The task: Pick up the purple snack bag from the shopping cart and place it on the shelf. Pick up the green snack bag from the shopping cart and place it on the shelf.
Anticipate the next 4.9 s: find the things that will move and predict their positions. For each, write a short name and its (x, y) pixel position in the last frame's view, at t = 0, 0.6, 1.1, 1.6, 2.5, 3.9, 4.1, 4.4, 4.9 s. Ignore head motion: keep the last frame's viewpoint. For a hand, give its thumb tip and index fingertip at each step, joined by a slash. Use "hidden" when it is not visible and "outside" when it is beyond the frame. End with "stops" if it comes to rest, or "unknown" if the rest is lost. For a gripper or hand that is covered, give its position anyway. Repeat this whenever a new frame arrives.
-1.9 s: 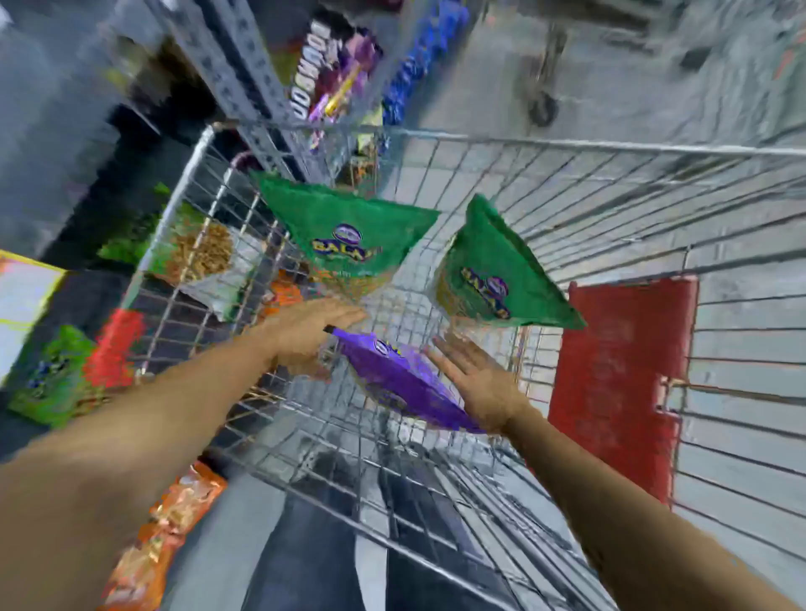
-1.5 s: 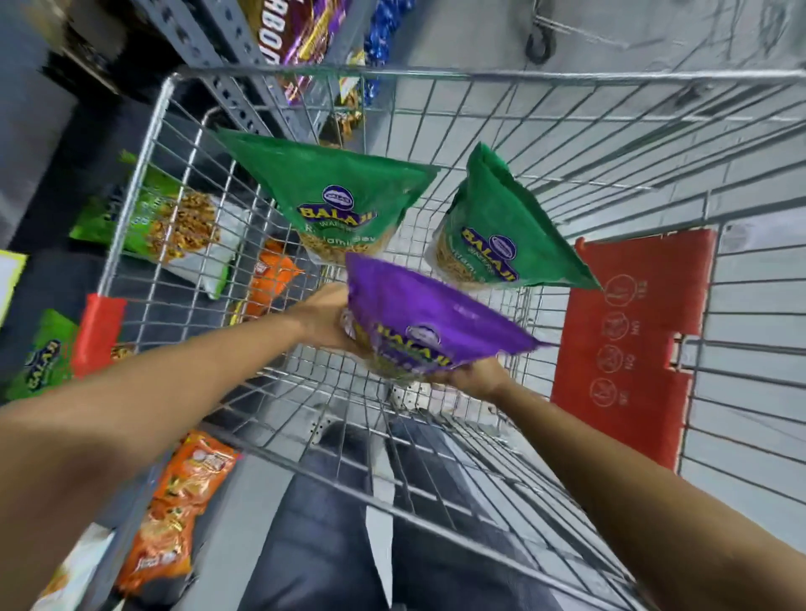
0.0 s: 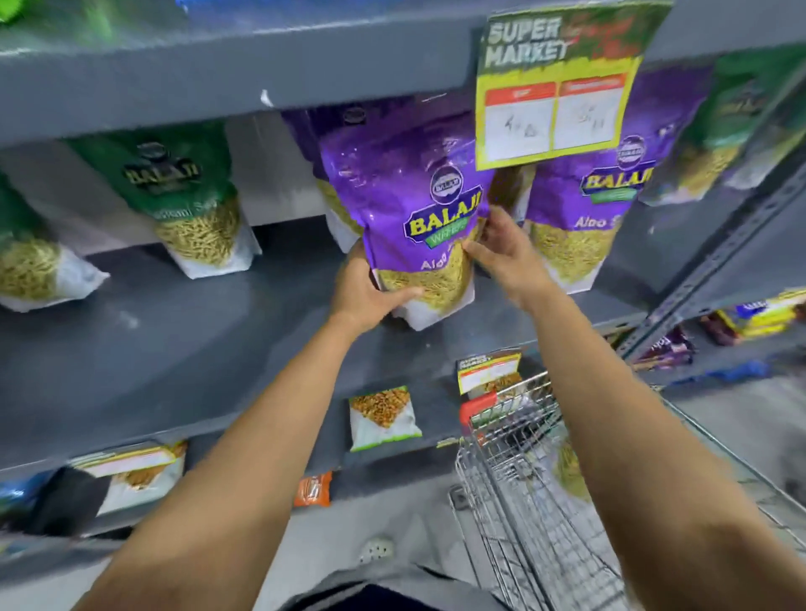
purple Balaji Aloo Sev bag: (416, 214) (428, 249) stops
green Balaji Ratlami Sev bag: (725, 601) (725, 601) (725, 601) (711, 607) (754, 543) (182, 265) stops
green Balaji Ratlami Sev bag: (627, 462) (627, 462) (627, 462) (627, 462) (627, 462) (627, 462) (627, 462) (627, 462) (610, 461)
left hand: (425, 290)/(391, 255) (442, 358)/(420, 366) (647, 595)/(650, 553) (655, 584)/(670, 554) (656, 563)/(671, 490) (228, 384)/(215, 400) (400, 431)/(383, 433) (600, 460)/(587, 432) (590, 481)/(562, 454)
right hand: (454, 244)/(464, 220) (536, 343)/(536, 352) outside outside (715, 604)/(726, 564) (336, 352)/(342, 373) (507, 452)/(491, 479) (635, 513)/(646, 534) (595, 496)/(614, 493)

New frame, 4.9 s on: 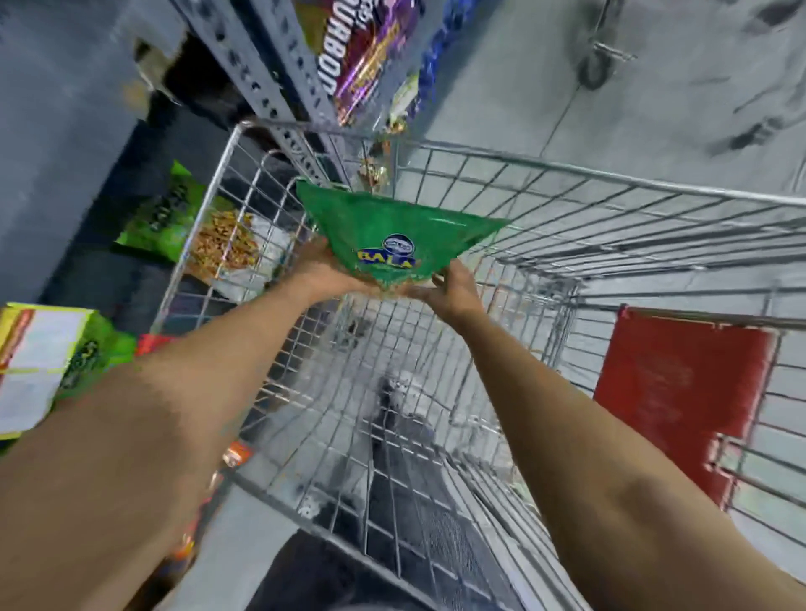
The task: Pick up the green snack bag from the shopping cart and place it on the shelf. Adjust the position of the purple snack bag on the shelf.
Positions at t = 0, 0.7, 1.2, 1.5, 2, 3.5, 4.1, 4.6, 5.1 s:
green Balaji Ratlami Sev bag: (390, 242) (143, 268) hidden hidden hidden hidden hidden hidden hidden
left hand: (381, 289)/(351, 272) (195, 417)/(163, 313) outside outside outside outside outside outside outside
right hand: (400, 293)/(419, 267) (302, 343)/(295, 305) outside unknown

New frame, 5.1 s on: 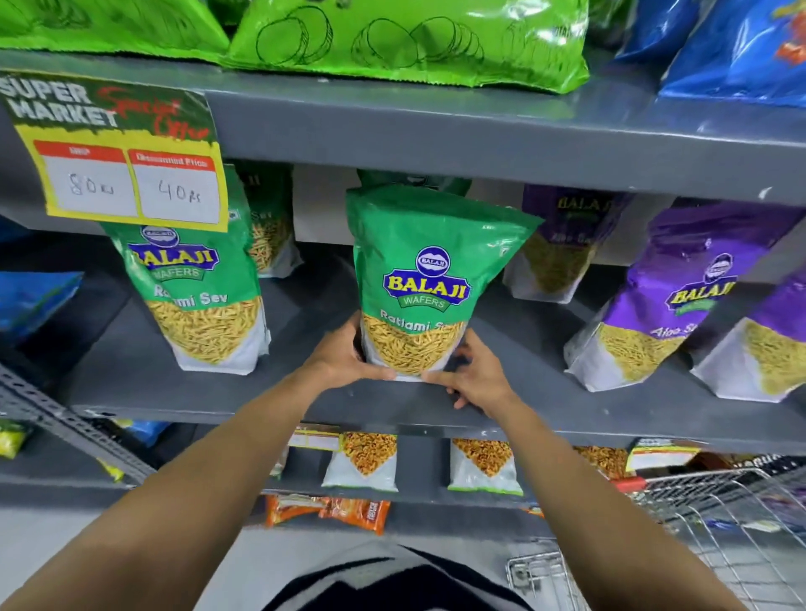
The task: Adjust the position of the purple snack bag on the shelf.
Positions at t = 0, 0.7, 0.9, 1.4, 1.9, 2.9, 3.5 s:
purple Balaji Aloo Sev bag: (667, 300) (667, 300) (667, 300) (667, 300) (652, 294) (605, 295) (590, 290)
green Balaji Ratlami Sev bag: (424, 283) (417, 282) (415, 283) (404, 291) stops
left hand: (397, 378)/(382, 321) (382, 355)/(376, 301) (376, 355)/(374, 304) (418, 406)/(393, 409) (642, 372)/(592, 310) (579, 395)/(536, 353) (780, 378)/(722, 305)
right hand: (423, 376)/(441, 336) (422, 355)/(430, 312) (417, 359)/(430, 318) (542, 381)/(556, 380) (663, 362)/(661, 310) (631, 377)/(635, 341) outside

